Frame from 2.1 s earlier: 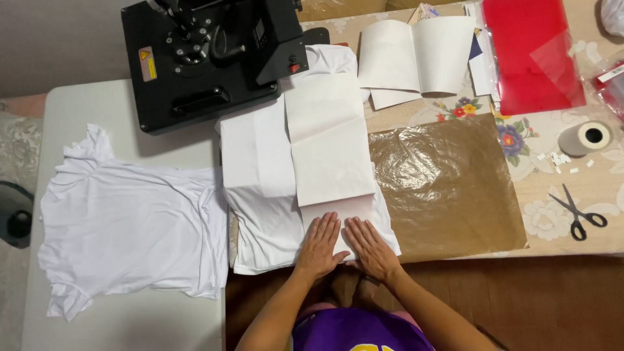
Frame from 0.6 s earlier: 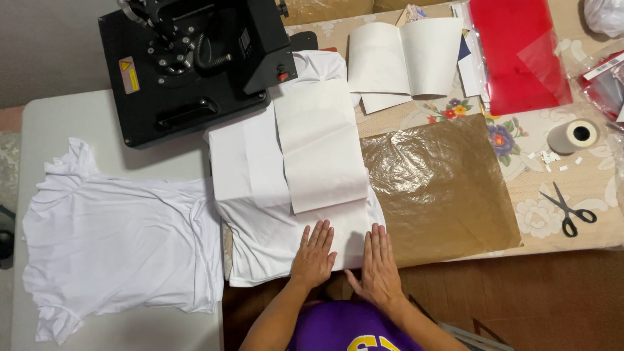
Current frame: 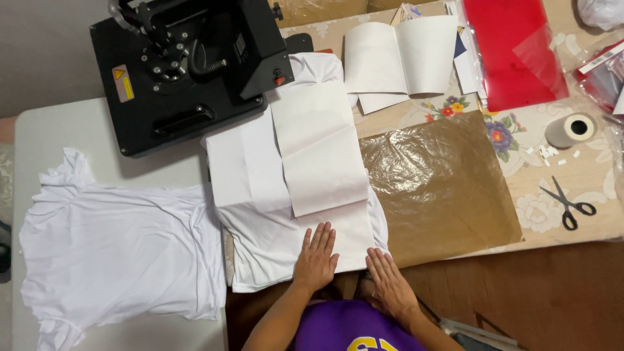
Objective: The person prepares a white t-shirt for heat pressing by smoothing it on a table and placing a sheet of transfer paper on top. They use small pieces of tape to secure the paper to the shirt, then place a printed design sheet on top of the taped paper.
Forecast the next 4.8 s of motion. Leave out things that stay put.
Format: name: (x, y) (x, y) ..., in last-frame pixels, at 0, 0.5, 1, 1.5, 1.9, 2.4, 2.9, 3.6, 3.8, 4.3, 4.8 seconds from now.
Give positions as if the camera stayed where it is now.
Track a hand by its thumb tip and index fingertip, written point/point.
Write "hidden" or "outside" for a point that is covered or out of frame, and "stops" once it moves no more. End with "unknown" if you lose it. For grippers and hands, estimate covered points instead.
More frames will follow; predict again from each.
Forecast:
folded white sheet with printed face design: (399, 59) (399, 59) (399, 59) (399, 59) (399, 59) (486, 30) (499, 10) (422, 64) (380, 94) (437, 131) (462, 173)
left hand: (339, 255)/(334, 229) (342, 254)/(336, 229) (382, 260)/(380, 237) (434, 166)/(430, 149) (405, 104)/(400, 86) (472, 40)/(471, 35) (469, 42)/(472, 65) (387, 109)/(394, 114) (318, 148)/(327, 153) (358, 86)/(362, 87) (422, 167)/(408, 161)
right hand: (364, 297)/(365, 257) (412, 294)/(429, 263) (456, 253)/(466, 230) (526, 221)/(521, 209) (542, 260)/(537, 246) (552, 232)/(546, 217) (546, 167)/(568, 127) (470, 142)/(514, 90) (468, 168)/(470, 164) (510, 222)/(507, 218) (496, 211)/(493, 202)

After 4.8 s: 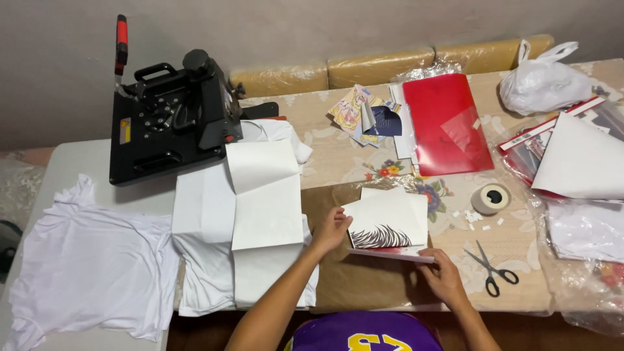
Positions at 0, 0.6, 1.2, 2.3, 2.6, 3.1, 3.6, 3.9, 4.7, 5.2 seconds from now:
folded white sheet with printed face design: (388, 226) (388, 226) (368, 209) (358, 172) stops
small piece of white tape: hidden hidden hidden (455, 211) (408, 226) (343, 236) (292, 248) (259, 250) (253, 266) (251, 270)
left hand: (351, 217)/(344, 211) (353, 218)/(337, 221) (348, 223)/(335, 223) (352, 230)/(344, 225) (381, 237)/(377, 229) (286, 222)/(271, 202) (270, 242)/(276, 238) (252, 255)/(257, 255) (249, 264)/(258, 269) (250, 270)/(254, 276)
right hand: (420, 265)/(418, 257) (409, 244)/(425, 221) (404, 232)/(413, 214) (450, 216)/(454, 218) (407, 228)/(408, 226) (344, 238)/(344, 232) (295, 255)/(296, 244) (267, 258)/(264, 250) (257, 269)/(253, 266) (256, 271)/(252, 267)

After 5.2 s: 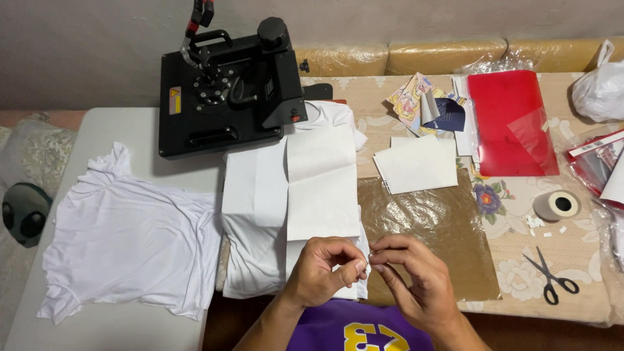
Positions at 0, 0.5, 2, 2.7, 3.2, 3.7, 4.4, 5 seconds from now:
small piece of white tape: (368, 264) (373, 263) (379, 255) (416, 247) (451, 301) (430, 261) (307, 232) (277, 207)
small white tape backing scrap: hidden hidden hidden (404, 248) (380, 131) (374, 126) stops
left hand: (365, 263)/(366, 271) (372, 262)/(372, 272) (378, 258)/(378, 264) (385, 257)/(389, 260) (373, 138)/(372, 133) (389, 202)/(388, 198) (309, 241)/(308, 232) (279, 207)/(277, 194)
right hand: (377, 266)/(373, 261) (381, 270)/(375, 260) (385, 267)/(380, 253) (425, 244)/(413, 244) (457, 300)/(450, 302) (436, 262)/(430, 259) (313, 238)/(306, 231) (343, 145)/(351, 133)

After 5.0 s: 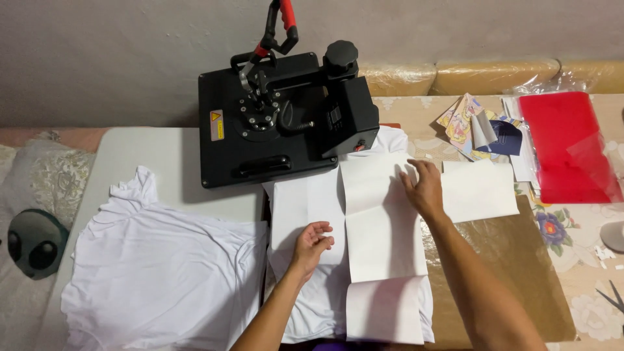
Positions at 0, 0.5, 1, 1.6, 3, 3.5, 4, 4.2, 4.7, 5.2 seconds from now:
small piece of white tape: (330, 240) (349, 252) (350, 214) (357, 213) (340, 198) (341, 195) (342, 195) hidden hidden hidden
left hand: (333, 239)/(327, 225) (347, 254)/(346, 238) (352, 213)/(347, 198) (355, 213)/(344, 192) (338, 200)/(332, 191) (342, 199)/(338, 188) (343, 196)/(326, 188) (338, 196)/(319, 189) (344, 243)/(333, 244) (351, 265)/(335, 263)
right hand: (401, 172)/(408, 160) (381, 125)/(384, 134) (374, 120)/(374, 121) (367, 182)/(371, 162) (345, 202)/(344, 168) (345, 202)/(344, 168) (344, 202)/(343, 168) (344, 203)/(344, 169) (346, 237)/(349, 204) (382, 276)/(388, 247)

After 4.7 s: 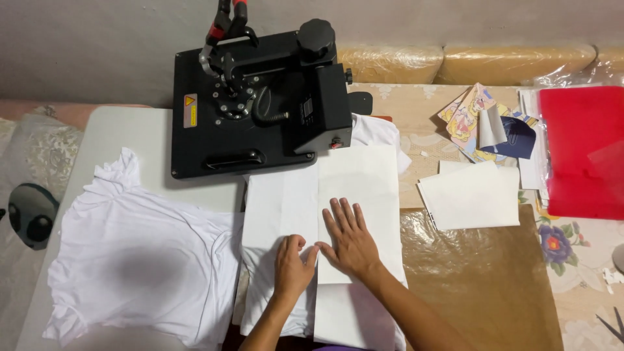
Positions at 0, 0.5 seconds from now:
left hand: (316, 248)/(304, 248) (322, 271)/(308, 266)
right hand: (315, 244)/(323, 208) (352, 286)/(360, 257)

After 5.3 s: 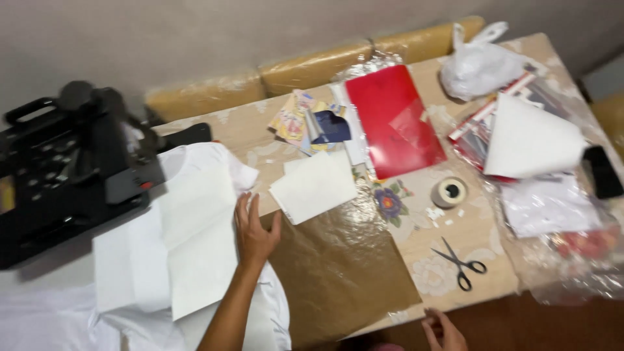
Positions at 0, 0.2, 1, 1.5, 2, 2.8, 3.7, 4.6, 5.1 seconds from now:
small piece of white tape: hidden hidden (434, 219) (407, 232) (379, 279) (393, 293) (390, 283) (394, 284) (403, 284)
left hand: (277, 211)/(257, 196) (346, 267)/(340, 250) (362, 305)/(358, 295) (376, 279)/(375, 278) (375, 280)/(375, 280) (390, 293)/(389, 297) (388, 288)/(386, 289) (392, 287)/(391, 295) (402, 284)/(401, 289)
right hand: (425, 323)/(426, 311) (427, 288)/(431, 278) (432, 226)/(430, 225) (409, 230)/(407, 232) (389, 284)/(380, 277) (398, 304)/(395, 291) (401, 293)/(394, 284) (411, 296)/(398, 289) (403, 293)/(402, 281)

